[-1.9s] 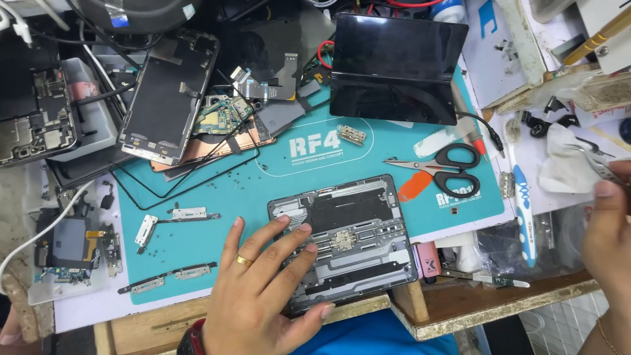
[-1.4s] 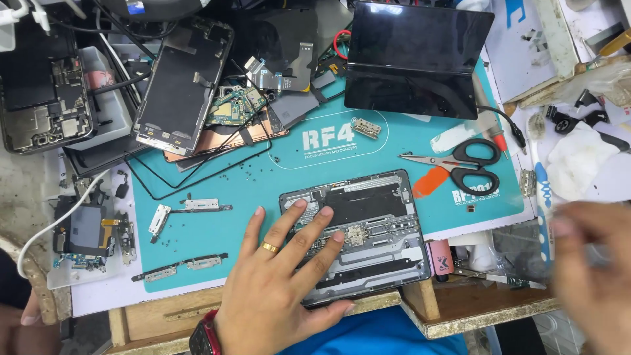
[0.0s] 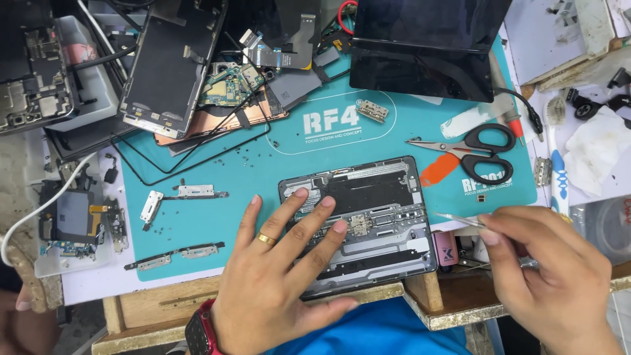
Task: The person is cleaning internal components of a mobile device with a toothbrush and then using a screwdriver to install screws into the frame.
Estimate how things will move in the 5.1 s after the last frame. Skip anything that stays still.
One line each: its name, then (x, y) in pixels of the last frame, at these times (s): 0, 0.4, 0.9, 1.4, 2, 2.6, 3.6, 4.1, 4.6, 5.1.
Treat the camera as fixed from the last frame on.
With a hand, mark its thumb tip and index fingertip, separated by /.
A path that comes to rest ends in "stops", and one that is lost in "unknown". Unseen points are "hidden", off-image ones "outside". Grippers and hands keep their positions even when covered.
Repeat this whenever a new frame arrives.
metal tweezers: (463, 220) (419, 341) (400, 223) (396, 225) (393, 225) (390, 216) (499, 192) (594, 135) stops
left hand: (360, 304)/(345, 226) (386, 334)/(384, 345) (414, 346)/(399, 326) (356, 290)/(336, 225) (355, 291)/(336, 225) (355, 292)/(336, 226) (410, 302)/(399, 221) (401, 310)/(382, 310) (335, 286)/(334, 266) (335, 270)/(331, 254)
right hand: (483, 235)/(482, 224) (444, 345)/(431, 308) (440, 225)/(427, 215) (437, 223)/(422, 218) (435, 226)/(420, 220) (429, 216)/(415, 211) (538, 202)/(527, 195) (595, 183)/(587, 161) unknown

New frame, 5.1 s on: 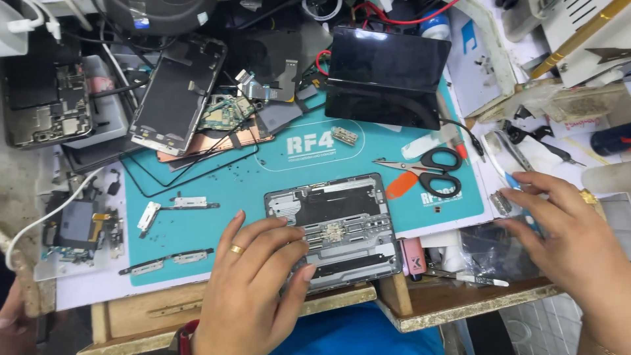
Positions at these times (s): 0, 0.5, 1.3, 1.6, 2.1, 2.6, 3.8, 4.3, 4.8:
blue and white toothbrush: (509, 179) (509, 179) (509, 179) (509, 179) (509, 179) (509, 179) (509, 179) (538, 179) (492, 197)
small silver hinge module: (501, 203) (496, 207) (374, 223) (370, 223) (372, 222) (377, 224) stops
left hand: (310, 266)/(307, 253) (274, 264)/(270, 254) (353, 287)/(355, 241) (351, 285)/(354, 242) (352, 284)/(355, 242) (363, 287)/(365, 228) (367, 289)/(374, 232) stops
right hand: (502, 224)/(503, 194) (498, 220)/(496, 188) (387, 216)/(388, 219) (378, 215)/(382, 220) (378, 217)/(378, 218) (415, 215)/(407, 212) (532, 208)/(543, 192) (558, 210)/(565, 193) (523, 231)/(494, 203)

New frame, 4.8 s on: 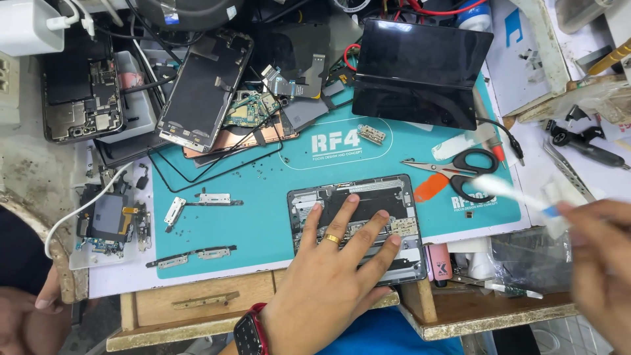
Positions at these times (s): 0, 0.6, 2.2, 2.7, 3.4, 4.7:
blue and white toothbrush: (537, 205) (476, 225) (459, 228) (473, 223) hidden (317, 147)
small silver hinge module: (371, 133) (371, 133) (371, 133) (371, 133) (371, 133) (297, 214)
left hand: (389, 293)/(397, 239) (387, 294)/(395, 238) (389, 298)/(382, 221) (391, 294)/(392, 230) (390, 293)/(392, 230) (222, 263)/(236, 223)
right hand: (568, 242)/(535, 211) (542, 245)/(490, 215) (545, 230)/(489, 211) (550, 224)/(502, 206) unknown

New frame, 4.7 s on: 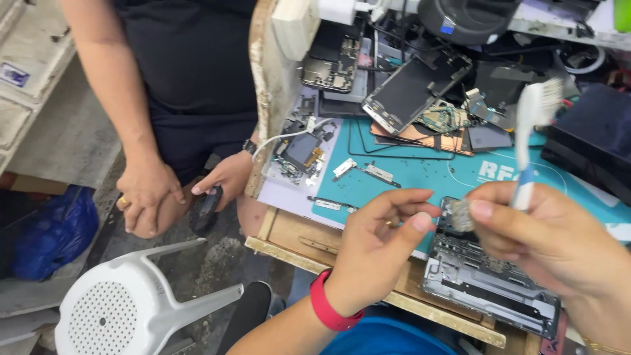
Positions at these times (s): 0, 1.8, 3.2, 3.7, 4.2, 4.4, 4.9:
blue and white toothbrush: (525, 168) outside outside hidden hidden hidden hidden
small silver hinge module: (460, 215) hidden hidden hidden (325, 135) stops
dark gray precision screwdriver: hidden hidden hidden hidden outside (559, 177) (557, 170)
left hand: (426, 218)/(430, 196) (389, 282)/(402, 269) (517, 331)/(554, 276) (539, 328)/(538, 304) (432, 202)/(429, 206) (431, 190)/(443, 176) (467, 200)/(467, 169)
right hand: (475, 209)/(466, 218) outside outside unknown

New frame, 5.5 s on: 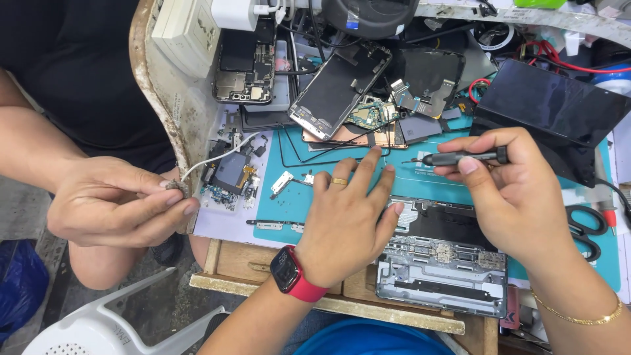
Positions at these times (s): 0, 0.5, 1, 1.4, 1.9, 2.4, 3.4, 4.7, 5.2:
dark gray precision screwdriver: (461, 158) (468, 160) (521, 226) (530, 229) (521, 234) (523, 231) (579, 275) (557, 268) (590, 259)
left hand: (401, 206)/(388, 169) (388, 197)/(383, 171) (443, 222)/(435, 210) (441, 216)/(434, 221) (442, 218)/(435, 222) (443, 218)/(435, 221) (463, 276)/(474, 282) (455, 272)/(476, 279) (474, 273)/(469, 270)
right hand: (466, 160)/(474, 152) (475, 162)/(481, 153) (530, 235)/(554, 219) (539, 236)/(560, 222) (529, 243)/(551, 228) (529, 240)/(554, 228) (579, 283)/(621, 250) (525, 276)/(562, 268) (554, 263)/(602, 249)

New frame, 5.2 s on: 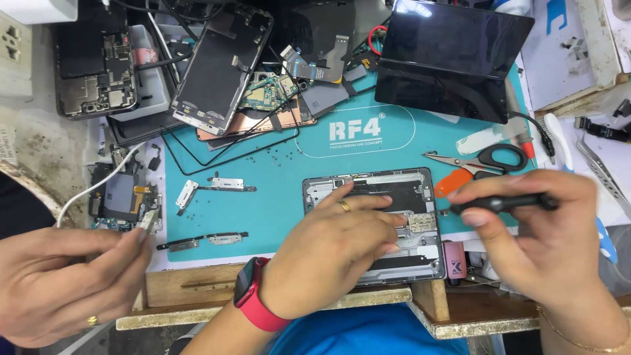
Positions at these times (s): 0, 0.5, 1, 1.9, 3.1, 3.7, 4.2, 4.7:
dark gray precision screwdriver: (501, 204) (478, 220) (462, 214) (474, 216) (474, 215) (472, 214) (474, 231) (456, 236)
left hand: (394, 245)/(391, 243) (390, 224)/(380, 224) (388, 224)/(379, 221) (387, 224)/(381, 225) (387, 221)/(382, 222) (387, 221)/(382, 222) (383, 227)/(375, 228) (383, 226)/(375, 226)
right hand: (470, 215)/(510, 191) (469, 228)/(512, 212) (466, 215)/(444, 205) (471, 228)/(508, 207) (469, 225)/(507, 206) (467, 223)/(504, 204) (462, 236)/(497, 201) (452, 244)/(456, 210)

